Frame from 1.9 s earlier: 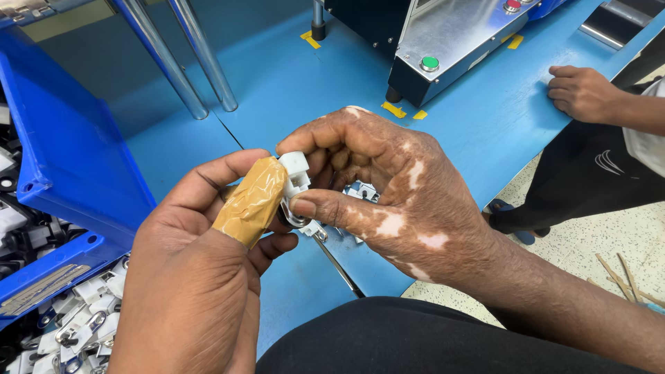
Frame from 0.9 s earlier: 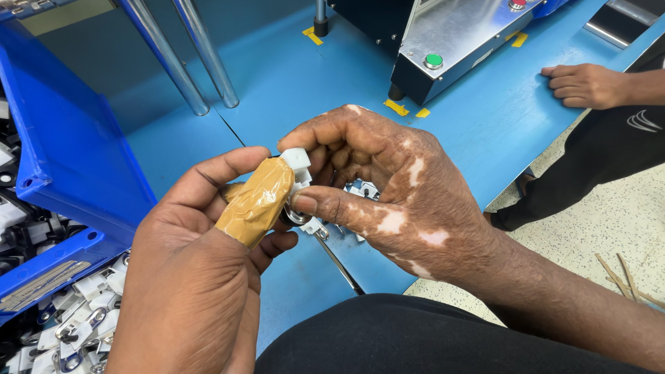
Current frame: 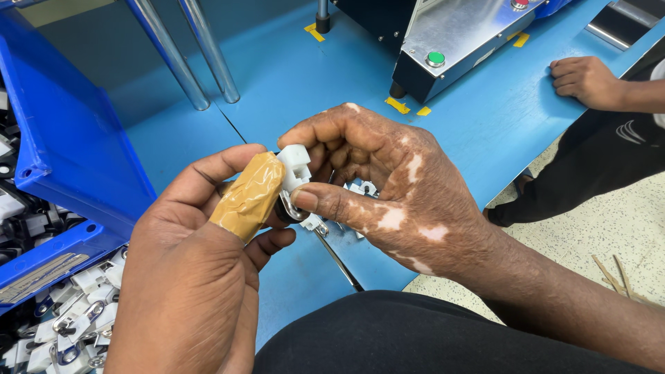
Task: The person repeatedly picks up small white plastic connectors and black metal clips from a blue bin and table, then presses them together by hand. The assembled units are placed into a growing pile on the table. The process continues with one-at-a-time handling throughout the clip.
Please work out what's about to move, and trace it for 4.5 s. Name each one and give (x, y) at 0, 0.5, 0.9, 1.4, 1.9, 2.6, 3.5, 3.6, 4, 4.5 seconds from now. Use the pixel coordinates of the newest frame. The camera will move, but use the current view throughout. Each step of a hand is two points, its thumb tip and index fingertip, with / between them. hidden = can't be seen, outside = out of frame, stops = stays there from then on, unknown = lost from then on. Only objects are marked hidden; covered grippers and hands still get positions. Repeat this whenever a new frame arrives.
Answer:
white connector with metal tab: (295, 170) (295, 175) (293, 173) (253, 209) (232, 174) (214, 166) (218, 161) (218, 158) (225, 161) (193, 239)
black oblong clip: (283, 208) (283, 215) (283, 222) (232, 231) (198, 193) (176, 175) (166, 168) (161, 167) (171, 163) (161, 188)
left hand: (266, 192)/(264, 153) (271, 214)/(258, 153) (263, 196)/(258, 162) (213, 207)/(209, 194) (156, 194)/(165, 175) (151, 195)/(120, 175) (147, 200)/(113, 173) (140, 208)/(101, 176) (147, 208)/(103, 170) (144, 190)/(114, 148)
right hand: (296, 201)/(291, 155) (295, 212)/(289, 156) (287, 202)/(295, 149) (243, 236)/(255, 178) (224, 209)/(251, 156) (204, 203)/(207, 151) (191, 190)/(200, 166) (195, 186)/(198, 157) (211, 184)/(219, 156) (169, 288)/(194, 213)

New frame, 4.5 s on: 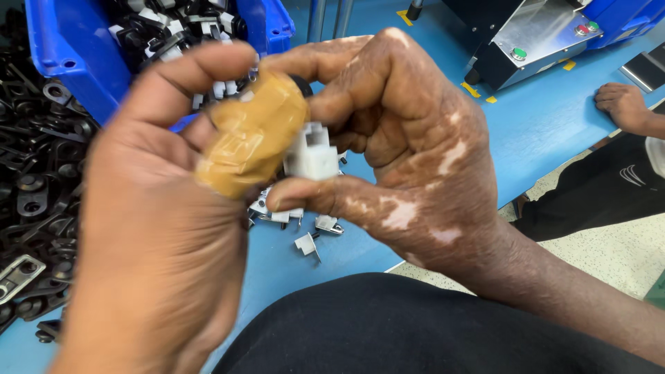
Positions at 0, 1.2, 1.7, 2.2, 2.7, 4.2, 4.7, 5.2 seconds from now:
white connector with metal tab: (313, 156) (239, 170) hidden hidden hidden hidden hidden hidden
black oblong clip: (299, 88) (213, 157) hidden hidden hidden hidden hidden hidden
white connector with metal tab: (306, 244) (306, 244) (306, 244) (303, 259) hidden (251, 187) (249, 189) (228, 188)
black oblong clip: hidden hidden hidden hidden (115, 246) (177, 237) (189, 234) (169, 216)
left hand: (285, 84)/(257, 32) (136, 164)/(167, 122) (67, 251)/(84, 218) (144, 283)/(151, 244) (143, 260)/(100, 237) (144, 229)/(165, 218) (162, 261)/(170, 213) (133, 209)/(188, 208)
right hand: (278, 201)/(323, 128) (216, 226)/(265, 122) (254, 200)/(240, 142) (289, 294)/(274, 267) (282, 266)/(270, 258) (225, 224)/(224, 186) (226, 223)/(225, 189) (209, 227)/(198, 190)

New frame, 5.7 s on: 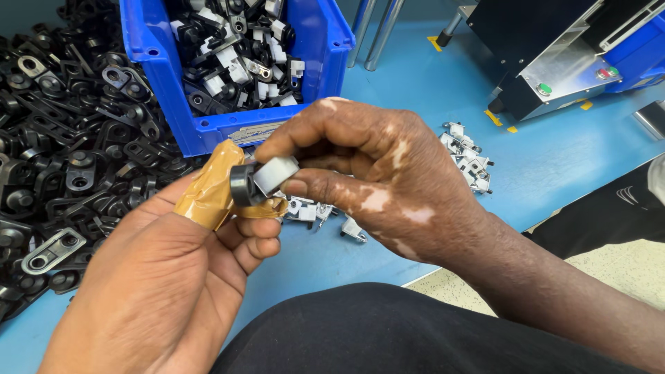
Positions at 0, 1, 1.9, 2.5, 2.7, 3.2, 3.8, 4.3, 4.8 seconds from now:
white connector with metal tab: (274, 173) (295, 143) (308, 143) (271, 158) (264, 187) (261, 197) hidden hidden hidden
black oblong clip: (243, 186) (286, 161) hidden hidden (259, 124) (282, 135) hidden hidden hidden
white connector with metal tab: hidden hidden hidden hidden hidden hidden (229, 230) (233, 233) (313, 211)
black oblong clip: hidden hidden hidden hidden hidden hidden hidden (146, 192) (158, 217)
left hand: (224, 163)/(264, 168) (272, 121)/(262, 84) (271, 138)/(258, 108) (240, 138)/(196, 83) (238, 150)/(202, 96) (248, 160)/(237, 114) (187, 248)/(187, 218) (173, 198)/(165, 181) (200, 207)/(177, 194)
right hand: (287, 189)/(267, 156) (312, 160)/(341, 106) (287, 130)/(303, 124) (268, 160)/(275, 110) (284, 203)/(299, 134) (266, 219)/(315, 137) (305, 211)/(288, 186) (252, 250)/(242, 232) (306, 234)/(305, 221)

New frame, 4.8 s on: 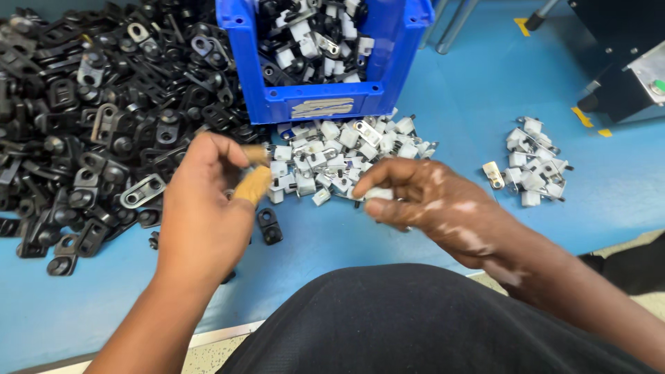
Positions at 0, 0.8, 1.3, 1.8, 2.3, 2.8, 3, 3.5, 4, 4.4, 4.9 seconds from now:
white connector with metal tab: (378, 195) (393, 129) (419, 81) (427, 80) (456, 76) (454, 65) (427, 63) (347, 106) (344, 118) (353, 129) (356, 147)
black oblong clip: (235, 185) (352, 155) (384, 98) (385, 136) (407, 110) (377, 88) (364, 79) (344, 84) (327, 88) (353, 87) hidden
left hand: (270, 180)/(252, 165) (325, 145)/(357, 153) (379, 145)/(371, 92) (369, 96)/(380, 72) (379, 118)/(375, 76) (368, 82)/(350, 45) (344, 49)/(327, 23) (308, 96)/(280, 33) (295, 100)/(290, 79) (317, 117)/(314, 69) (318, 130)/(315, 106)
right hand: (368, 218)/(366, 206) (401, 151)/(410, 98) (422, 94)/(402, 76) (417, 126)/(443, 64) (431, 103)/(473, 66) (417, 100)/(425, 64) (386, 71)/(394, 70) (316, 124)/(334, 88) (327, 161)/(358, 96) (320, 169)/(368, 94) (331, 184)/(351, 119)

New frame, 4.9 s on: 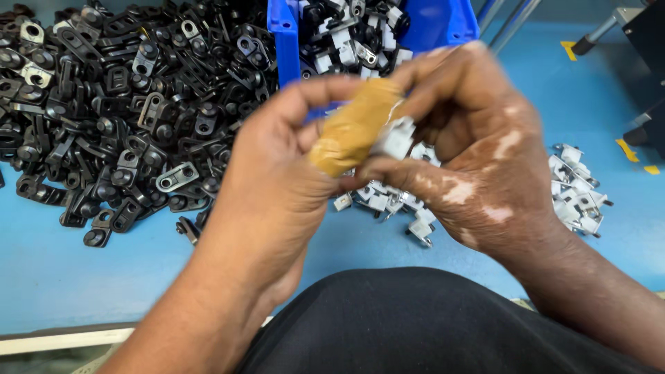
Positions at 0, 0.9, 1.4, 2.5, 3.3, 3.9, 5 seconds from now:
white connector with metal tab: (343, 202) (366, 164) (380, 111) (357, 135) (391, 198) (436, 149) (545, 90)
black oblong clip: hidden (291, 164) (352, 130) (344, 175) (384, 213) (417, 162) (478, 120)
left hand: (356, 120)/(355, 96) (274, 150)/(262, 128) (324, 106)/(357, 121) (332, 150)/(340, 139) (99, 243)/(78, 237) (196, 157)/(186, 138) (458, 101)/(468, 67)
right hand: (364, 175)/(392, 111) (361, 178)/(355, 159) (379, 136)/(378, 96) (342, 155)/(362, 113) (393, 203)/(405, 176) (422, 165)/(434, 137) (497, 125)/(560, 62)

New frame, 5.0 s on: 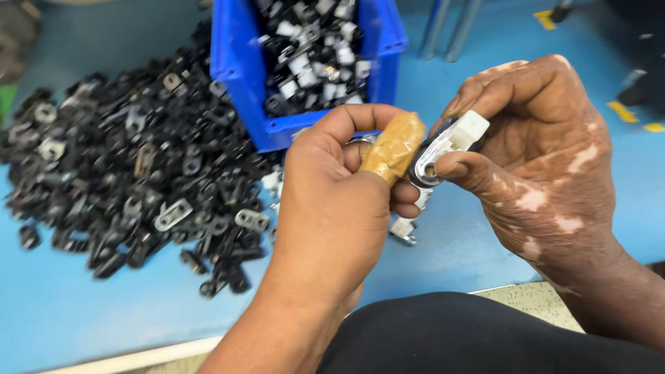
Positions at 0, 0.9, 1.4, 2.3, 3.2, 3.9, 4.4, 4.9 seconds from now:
white connector with metal tab: (459, 137) (570, 109) (504, 138) (431, 164) hidden hidden hidden hidden
black oblong clip: (426, 158) (508, 120) (472, 128) (417, 142) hidden hidden hidden hidden
white connector with metal tab: (402, 229) (402, 229) (402, 229) (402, 229) (402, 229) (372, 250) (349, 267) (344, 277)
black oblong clip: hidden hidden hidden hidden hidden (183, 228) (256, 236) (241, 261)
left hand: (407, 142)/(412, 110) (473, 126)/(457, 89) (458, 129)/(449, 97) (404, 122)/(411, 108) (314, 236)/(309, 218) (193, 237)/(179, 217) (276, 240)/(264, 217) (250, 276)/(244, 243)
right hand: (436, 164)/(481, 101) (516, 136)/(529, 100) (480, 161)/(492, 122) (410, 205)/(452, 136) (384, 178)/(399, 146) (372, 266)/(360, 236) (349, 278)/(340, 255) (354, 289)/(335, 271)

